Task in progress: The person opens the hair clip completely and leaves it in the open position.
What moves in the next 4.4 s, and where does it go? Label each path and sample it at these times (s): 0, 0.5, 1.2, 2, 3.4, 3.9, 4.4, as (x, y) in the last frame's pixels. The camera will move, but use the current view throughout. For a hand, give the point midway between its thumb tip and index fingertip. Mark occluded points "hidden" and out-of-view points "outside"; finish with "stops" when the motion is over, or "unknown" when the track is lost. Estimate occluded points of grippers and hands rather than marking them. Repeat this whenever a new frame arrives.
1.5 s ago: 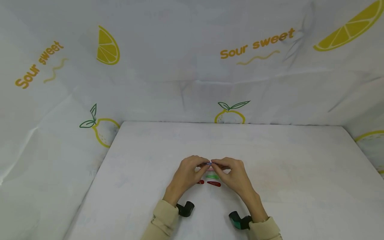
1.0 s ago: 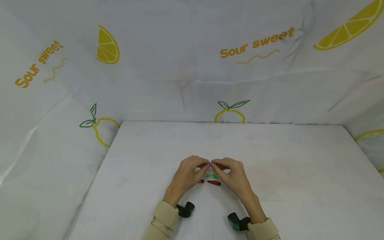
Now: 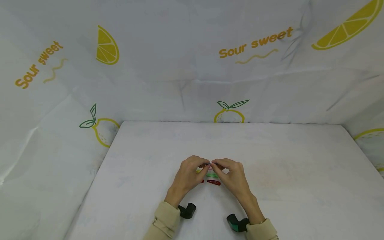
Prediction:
blue snap hair clip: (210, 164) (210, 164) (211, 163) (211, 163) (217, 163) (223, 162) (227, 162)
left hand: (214, 166) (214, 166) (215, 166) (215, 165) (219, 167) (224, 165) (228, 166)
right hand: (216, 167) (216, 167) (217, 166) (217, 165) (224, 165) (232, 166) (235, 166)

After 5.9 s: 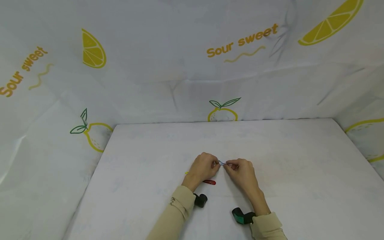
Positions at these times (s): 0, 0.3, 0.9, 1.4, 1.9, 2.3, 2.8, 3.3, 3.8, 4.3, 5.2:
yellow snap hair clip: (187, 173) (187, 173) (187, 173) (187, 173) (187, 173) (188, 173) (189, 173) (191, 173) (191, 169) (192, 167) (195, 168)
left hand: (224, 165) (222, 163) (211, 162) (196, 167) (192, 173) (192, 174) (192, 174) (193, 174) (194, 170) (195, 169) (199, 169)
right hand: (230, 166) (228, 164) (215, 166) (202, 170) (198, 173) (198, 173) (197, 173) (196, 174) (196, 171) (197, 169) (200, 169)

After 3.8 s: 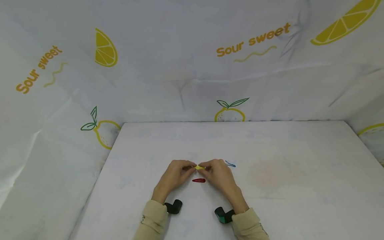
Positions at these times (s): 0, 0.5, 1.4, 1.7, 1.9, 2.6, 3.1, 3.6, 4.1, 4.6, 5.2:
yellow snap hair clip: (199, 168) (201, 166) (204, 166) (204, 166) (204, 166) (206, 165) stops
left hand: (201, 170) (202, 168) (206, 169) (206, 169) (206, 169) (208, 168) stops
right hand: (203, 170) (204, 169) (207, 169) (208, 169) (208, 170) (210, 168) (210, 167) (211, 167) stops

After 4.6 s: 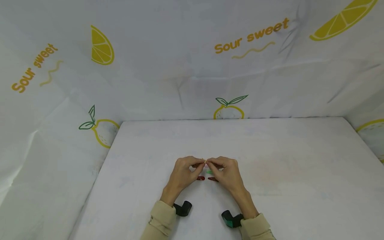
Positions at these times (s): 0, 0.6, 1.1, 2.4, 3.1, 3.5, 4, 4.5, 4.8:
yellow snap hair clip: (205, 161) (206, 161) (210, 160) (238, 159) (245, 162) stops
left hand: (209, 164) (210, 164) (212, 163) (240, 161) (246, 163) stops
right hand: (211, 164) (212, 163) (216, 163) (245, 162) (253, 164) stops

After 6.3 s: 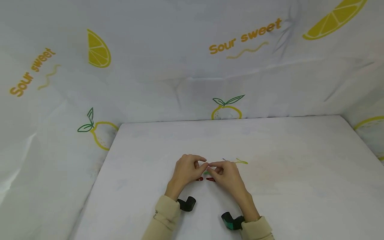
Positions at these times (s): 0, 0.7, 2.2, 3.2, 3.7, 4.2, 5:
red snap hair clip: (200, 179) (198, 178) (197, 175) (199, 172) (199, 170) (201, 168) (201, 167)
left hand: (211, 163) (201, 175) (199, 177) (202, 174) (204, 173) stops
right hand: (212, 169) (205, 176) (201, 178) (203, 174) (204, 173) (207, 171) (207, 170)

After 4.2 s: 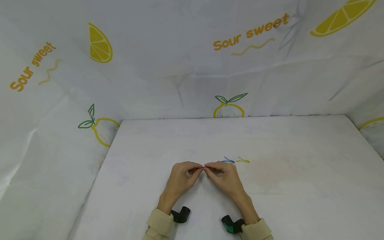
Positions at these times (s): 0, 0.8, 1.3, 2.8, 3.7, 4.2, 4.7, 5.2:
red snap hair clip: (203, 167) (203, 166) (203, 166) (220, 165) (230, 166) stops
left hand: (207, 170) (208, 170) (208, 170) (222, 169) (232, 169) stops
right hand: (209, 170) (209, 169) (209, 169) (229, 169) (239, 169) stops

